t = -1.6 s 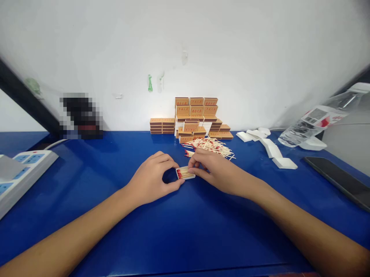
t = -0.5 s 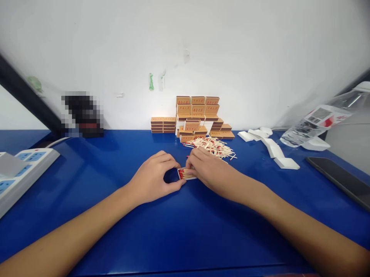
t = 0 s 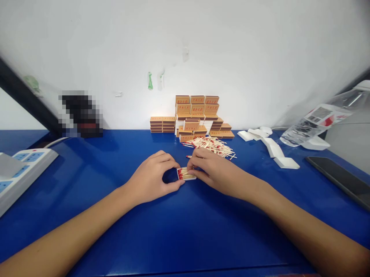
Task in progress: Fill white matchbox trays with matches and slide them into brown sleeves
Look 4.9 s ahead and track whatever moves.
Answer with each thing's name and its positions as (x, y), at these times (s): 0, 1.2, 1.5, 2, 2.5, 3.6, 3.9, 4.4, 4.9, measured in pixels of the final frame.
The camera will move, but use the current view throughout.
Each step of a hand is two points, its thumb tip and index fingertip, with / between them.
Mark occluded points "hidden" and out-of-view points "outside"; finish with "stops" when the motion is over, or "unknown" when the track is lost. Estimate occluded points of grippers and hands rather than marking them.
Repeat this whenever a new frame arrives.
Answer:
right hand: (191, 170)/(190, 174) (193, 166)/(192, 170) (193, 168)/(193, 171) (197, 155)/(200, 160) (194, 156)/(199, 159) (194, 171)/(194, 174) (194, 171)/(195, 173) stops

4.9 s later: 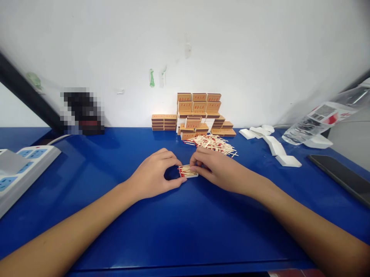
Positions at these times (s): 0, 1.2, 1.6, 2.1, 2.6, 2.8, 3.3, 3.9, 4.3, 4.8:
right hand: (193, 166)/(194, 170) (194, 165)/(195, 170) (197, 169)/(197, 172) (187, 174)/(183, 175) (193, 173)/(183, 178) (196, 171)/(186, 176) (197, 170)/(186, 174) (194, 170)/(195, 173) (191, 171)/(188, 173) (195, 171)/(187, 173)

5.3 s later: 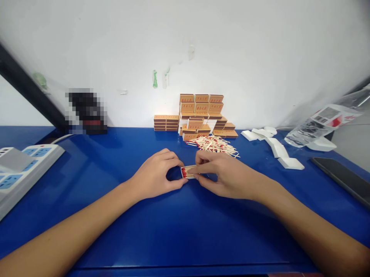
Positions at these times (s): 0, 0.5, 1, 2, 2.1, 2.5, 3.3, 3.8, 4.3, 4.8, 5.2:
white matchbox tray: (190, 172) (190, 173) (190, 170) (184, 155) (184, 154) (183, 153) (180, 153) hidden hidden hidden hidden
brown matchbox sleeve: (231, 133) (231, 133) (231, 133) (204, 149) (201, 149) (199, 148) (191, 150) (184, 163) (186, 154) (156, 115) (169, 112)
left hand: (188, 179)/(186, 172) (188, 179)/(186, 172) (187, 179)/(186, 169) (179, 162)/(180, 154) (179, 162)/(180, 153) (180, 161)/(180, 152) (180, 161)/(179, 147) (187, 180)/(185, 155) (180, 162)/(181, 147) (152, 119)/(150, 114) (166, 118)/(166, 116)
right hand: (199, 176)/(191, 182) (198, 175)/(189, 179) (242, 136)/(242, 138) (207, 145)/(210, 154) (203, 146)/(205, 156) (202, 146)/(205, 149) (197, 151)/(191, 144) (187, 172)/(178, 149) (192, 159)/(185, 147) (203, 150)/(202, 150) (203, 151)/(201, 151)

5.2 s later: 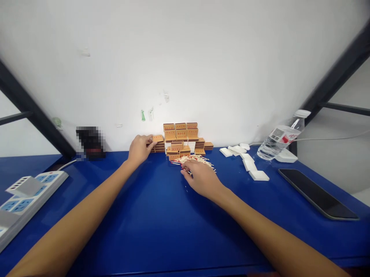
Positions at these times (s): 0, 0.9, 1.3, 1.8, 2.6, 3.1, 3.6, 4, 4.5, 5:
white matchbox tray: (234, 149) (235, 149) (235, 149) (216, 146) (173, 191) (173, 189) stops
bunch of red-tipped matches: hidden hidden hidden hidden hidden (204, 164) (206, 163) (201, 161) (184, 169) (170, 175)
left hand: (155, 143)/(155, 141) (162, 164)/(160, 165) (160, 172)/(159, 173) (164, 177)/(165, 175) (171, 198)/(171, 187) (170, 195)/(169, 188) (170, 194)/(168, 188) (170, 193)/(168, 186) (174, 191)/(172, 177) (173, 179)/(171, 182)
right hand: (184, 171)/(183, 170) (217, 144)/(216, 147) (237, 145)/(240, 148) (219, 149)/(220, 151) (210, 168)/(210, 163) (202, 167)/(205, 169) (205, 164)/(211, 168) (203, 162)/(206, 165) (185, 172)/(188, 176) (172, 177)/(173, 182)

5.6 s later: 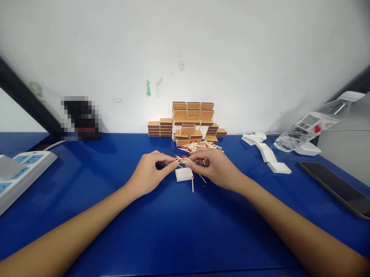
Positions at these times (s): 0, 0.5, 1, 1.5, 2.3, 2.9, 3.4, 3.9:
bunch of red-tipped matches: (183, 161) (187, 166) (183, 174) (184, 176) stops
left hand: (180, 162)/(180, 164) (173, 161)/(172, 163) (183, 181)/(178, 172) (176, 173)/(176, 177) (176, 165)/(175, 169) (186, 181)/(181, 174) stops
right hand: (185, 163)/(187, 168) (188, 170)/(186, 172) (189, 173)/(186, 170) (194, 170)/(194, 175) (191, 170)/(189, 173) (200, 178)/(207, 179) (190, 172)/(193, 176) (194, 172)/(197, 177)

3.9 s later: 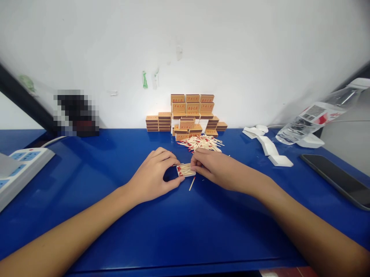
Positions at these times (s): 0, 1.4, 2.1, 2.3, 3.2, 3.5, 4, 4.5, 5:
white matchbox tray: (186, 171) (186, 171) (186, 171) (186, 172) (184, 171) (185, 171) (185, 174) (181, 164) (187, 176)
bunch of red-tipped matches: (186, 169) (186, 171) (184, 171) (185, 171) (184, 170) (184, 170) (185, 173) (181, 164) (187, 175)
single wooden match: (192, 183) (192, 183) (192, 183) (192, 183) (192, 183) (192, 183) (192, 183) (189, 189) (182, 167)
left hand: (184, 177)/(182, 168) (185, 178)/(182, 169) (185, 179)/(182, 169) (184, 179)/(182, 170) (183, 176)/(184, 169) (182, 177)/(184, 168) (185, 180)/(185, 171) (179, 169)/(180, 160) (183, 182)/(185, 167)
right hand: (193, 167)/(196, 172) (192, 168)/(192, 172) (190, 171)/(189, 174) (189, 171)/(190, 174) (191, 169)/(188, 172) (192, 168)/(190, 172) (189, 171)/(192, 174) (193, 188)/(195, 192) (187, 165)/(184, 167)

